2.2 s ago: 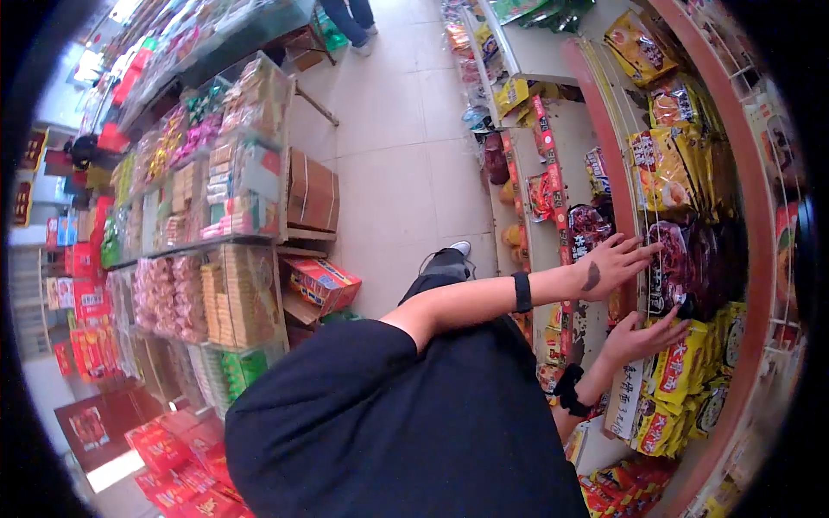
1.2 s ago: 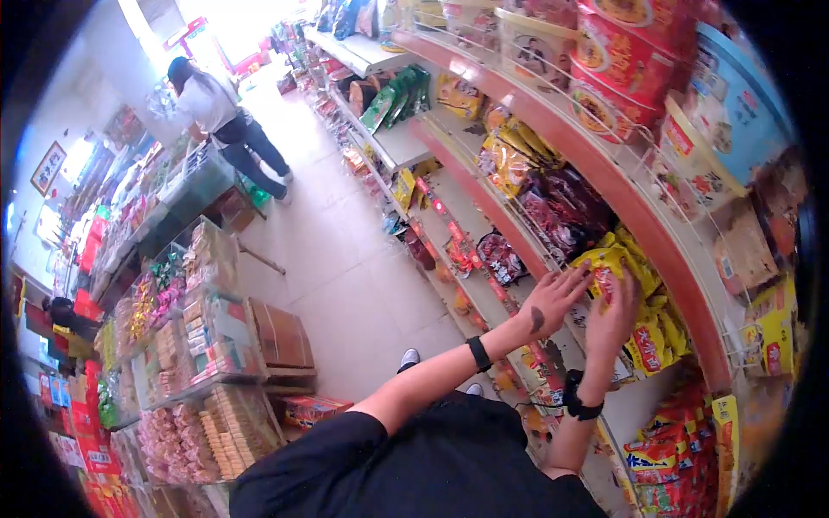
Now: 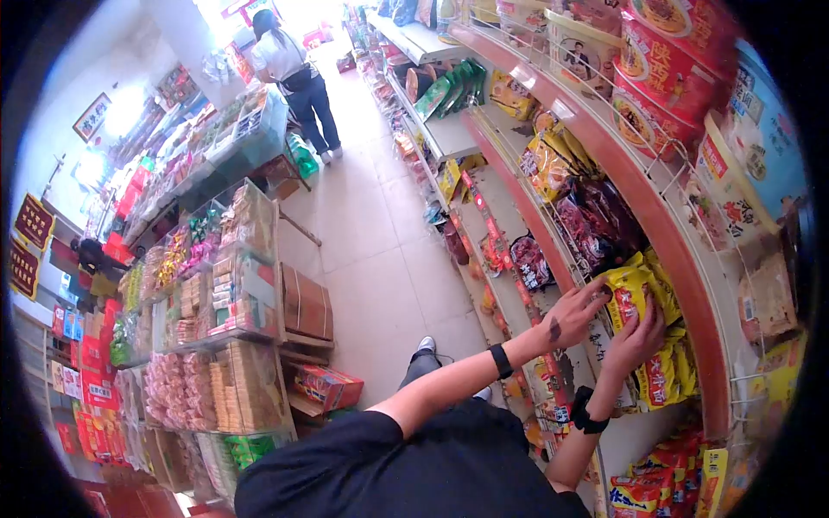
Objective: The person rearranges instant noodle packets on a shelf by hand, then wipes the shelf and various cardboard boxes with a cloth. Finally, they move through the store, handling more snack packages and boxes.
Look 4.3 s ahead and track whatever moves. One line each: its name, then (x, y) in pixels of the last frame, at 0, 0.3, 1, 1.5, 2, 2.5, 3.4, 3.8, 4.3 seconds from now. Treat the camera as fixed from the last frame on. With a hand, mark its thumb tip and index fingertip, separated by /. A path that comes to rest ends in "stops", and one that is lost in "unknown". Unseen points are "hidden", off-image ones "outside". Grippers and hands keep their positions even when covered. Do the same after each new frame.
left hand: (585, 314)/(607, 290) (584, 311)/(605, 293) (540, 212)/(565, 184) (545, 236)/(563, 204) (558, 245)/(575, 205) (522, 209)/(550, 193) (519, 183)/(535, 148) (520, 185)/(527, 143) (481, 186)/(500, 152)
right hand: (638, 308)/(653, 291) (638, 304)/(653, 288) (586, 280)/(617, 252) (539, 327)/(565, 311) (457, 400)/(469, 392) (519, 223)/(532, 196) (533, 186)/(528, 172) (526, 188)/(520, 185) (520, 181)/(520, 179)

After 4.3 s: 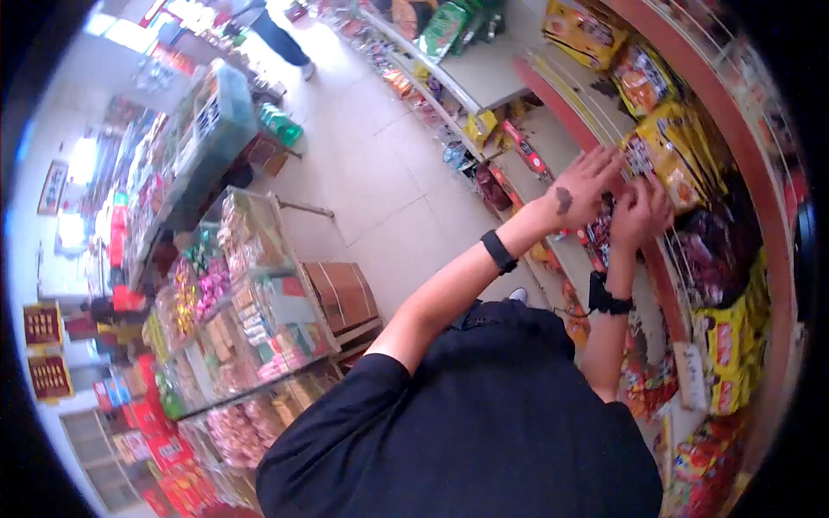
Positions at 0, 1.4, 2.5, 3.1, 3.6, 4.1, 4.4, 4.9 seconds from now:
purple cloth: hidden hidden hidden hidden (333, 91) (333, 91) (333, 91) (502, 159)
golden noodle packet with egg picture: (666, 161) (658, 155) (597, 77) (662, 165) stops
left hand: (592, 195)/(621, 154) (618, 139)/(640, 127) (579, 55)/(573, 30) (647, 126)/(651, 101) (606, 112)/(610, 112) (602, 114)/(614, 108) (589, 168)/(608, 149) (484, 171)/(494, 165)
right hand: (633, 184)/(633, 181) (661, 162)/(674, 133) (640, 166)/(649, 145) (675, 197)/(689, 174) (650, 201)/(659, 171) (634, 219)/(641, 192) (634, 221)/(643, 196) (517, 157)/(519, 135)

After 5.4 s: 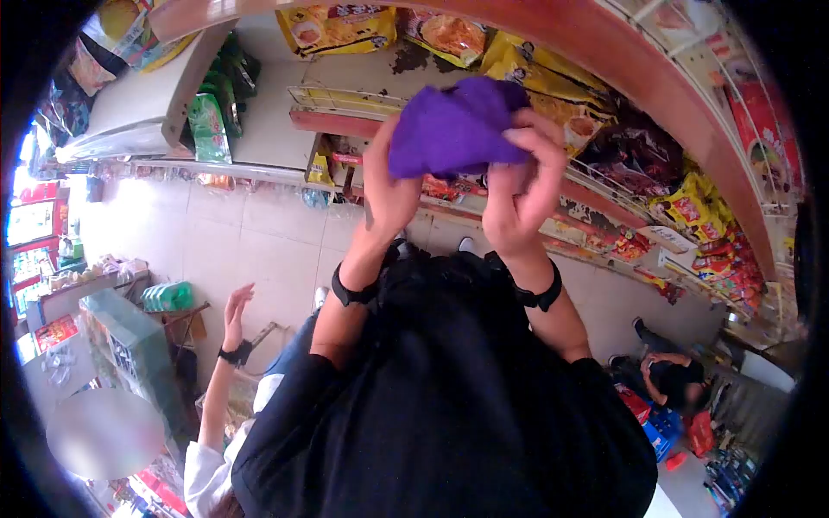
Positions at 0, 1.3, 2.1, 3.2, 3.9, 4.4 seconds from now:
purple cloth: (457, 127) (377, 143) (553, 189) (189, 150) (231, 178) (221, 218)
left hand: (421, 146)/(419, 110) (402, 171)/(394, 132) (493, 206)/(507, 172) (300, 165)/(291, 132) (301, 192)/(271, 174) (268, 236)/(263, 227)
right hand: (485, 151)/(497, 124) (418, 166)/(400, 128) (521, 196)/(516, 172) (305, 152)/(285, 134) (269, 176)/(254, 168) (272, 178)/(263, 160)

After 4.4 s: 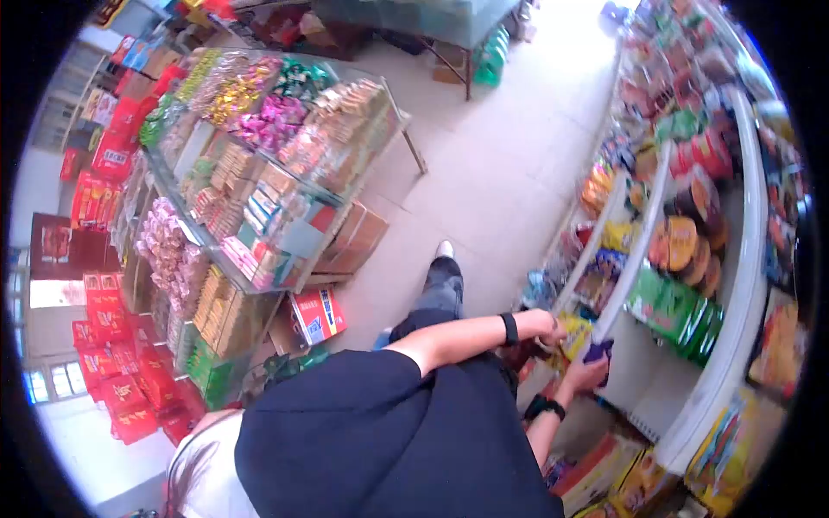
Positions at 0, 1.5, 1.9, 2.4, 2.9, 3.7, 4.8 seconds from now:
purple cloth: (598, 357) (359, 90) (360, 91) (356, 94) (358, 97) (372, 88) (377, 92)
left hand: (550, 334)/(559, 330) (350, 106)/(346, 96) (356, 106)/(354, 97) (359, 104)/(354, 99) (357, 106)/(352, 106) (367, 109)/(356, 102) (373, 105)/(360, 99)
right hand: (589, 350)/(607, 354) (372, 84)/(358, 76) (371, 90)/(362, 85) (367, 94)/(362, 86) (366, 92)/(360, 87) (382, 84)/(371, 77) (388, 87)/(369, 93)

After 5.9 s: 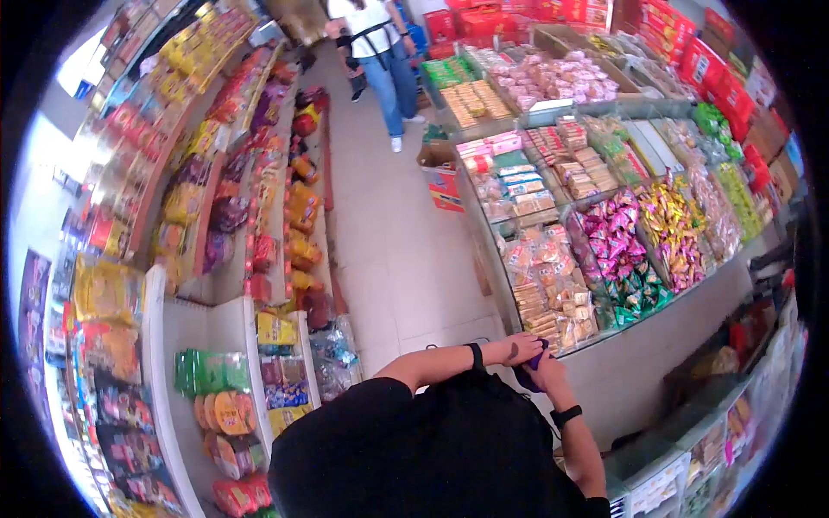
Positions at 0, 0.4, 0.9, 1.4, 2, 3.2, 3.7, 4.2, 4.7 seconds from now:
purple cloth: (531, 365) (529, 367) (534, 358) (532, 361) (533, 362) outside outside outside outside
left hand: (526, 356)/(534, 350) (526, 356)/(539, 350) (526, 353)/(540, 348) (529, 351)/(536, 351) (532, 355)/(543, 357) outside outside outside outside
right hand: (523, 363)/(549, 346) (530, 363)/(549, 352) (528, 366)/(549, 357) (526, 361)/(545, 356) (523, 368)/(541, 365) outside outside outside outside

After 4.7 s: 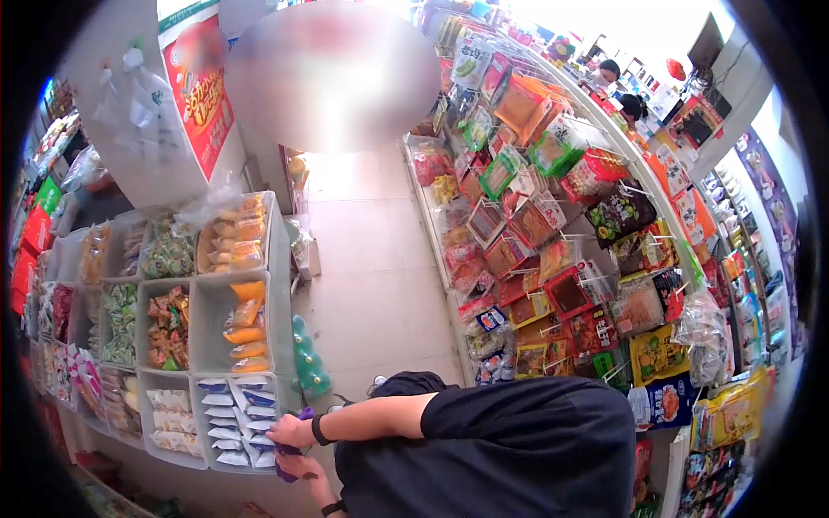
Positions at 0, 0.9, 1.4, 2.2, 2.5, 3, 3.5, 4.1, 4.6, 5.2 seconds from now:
purple cloth: (291, 448) (282, 453) (287, 439) (278, 373) (277, 375) (282, 393) (296, 438) (291, 430) (292, 460) (137, 509)
left hand: (292, 445)/(275, 442) (292, 445)/(276, 445) (291, 429)/(272, 430) (291, 379)/(264, 375) (290, 384)/(263, 376) (295, 418)/(271, 407) (335, 494)/(320, 491) outside/(299, 515) (253, 503)/(254, 494) (154, 513)/(134, 497)
right hand: (286, 438)/(274, 431) (277, 434)/(257, 430) (279, 415)/(269, 421) (274, 350)/(269, 353) (272, 356)/(265, 355) (274, 366)/(257, 359) (289, 429)/(281, 429) (287, 432)/(273, 430) (285, 455)/(278, 452) (136, 516)/(126, 512)

